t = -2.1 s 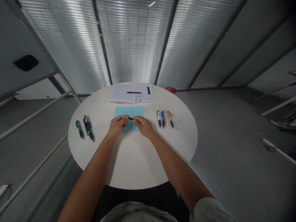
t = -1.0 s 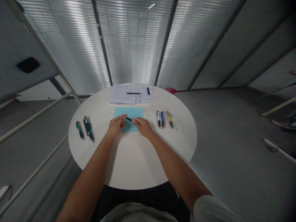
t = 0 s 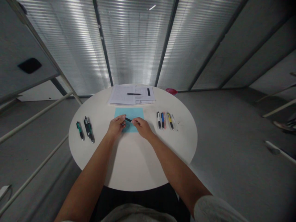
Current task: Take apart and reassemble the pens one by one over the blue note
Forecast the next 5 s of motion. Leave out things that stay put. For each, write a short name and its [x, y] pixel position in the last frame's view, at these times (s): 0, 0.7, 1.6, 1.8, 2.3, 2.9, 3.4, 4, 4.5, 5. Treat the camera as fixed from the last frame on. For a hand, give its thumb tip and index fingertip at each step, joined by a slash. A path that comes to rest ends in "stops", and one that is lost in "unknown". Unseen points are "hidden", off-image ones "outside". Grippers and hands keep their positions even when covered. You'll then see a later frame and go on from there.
white pen with black grip: [132, 121] [132, 121] [133, 117] [139, 116] [149, 121] [150, 122] [143, 117] [141, 120] [145, 119] [145, 117]
left hand: [126, 117]/[126, 116] [125, 116]/[124, 116] [124, 116]/[124, 115] [129, 120]/[128, 119] [126, 126]/[127, 123] stops
right hand: [133, 121]/[133, 123] [132, 123]/[133, 122] [139, 116]/[139, 115] [148, 109]/[143, 113] [158, 109]/[154, 118] [157, 110]/[155, 119] [147, 110]/[141, 117] [136, 117]/[137, 123] [141, 114]/[142, 122] unknown

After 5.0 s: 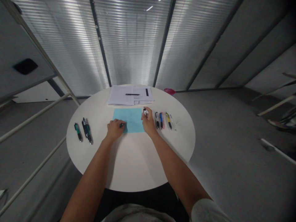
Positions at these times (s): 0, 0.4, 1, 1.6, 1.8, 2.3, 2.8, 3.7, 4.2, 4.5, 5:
white pen with black grip: [144, 117] [144, 115] hidden hidden hidden [158, 121] stops
slim black pen: [87, 128] [87, 128] [87, 128] [87, 128] [87, 128] [87, 128] [90, 125] [96, 122] [97, 120] [129, 115] [132, 118]
left hand: [123, 125]/[125, 123] [123, 125]/[125, 123] [123, 126]/[125, 124] [123, 126]/[125, 123] [122, 125]/[124, 122] [108, 124]/[103, 122] [100, 121]/[94, 119] [99, 124]/[97, 122] [98, 121]/[97, 118] [121, 118]/[120, 117] [123, 118]/[123, 119]

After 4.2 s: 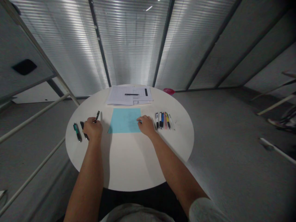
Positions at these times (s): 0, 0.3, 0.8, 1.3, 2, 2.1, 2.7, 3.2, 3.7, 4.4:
slim black pen: [96, 120] [127, 115] [131, 118] stops
left hand: [97, 121]/[96, 118] [119, 118]/[118, 117] stops
right hand: [140, 122]/[137, 120] [141, 113]/[139, 113] [141, 113]/[140, 114] [141, 112]/[140, 115] [140, 115]/[139, 114] stops

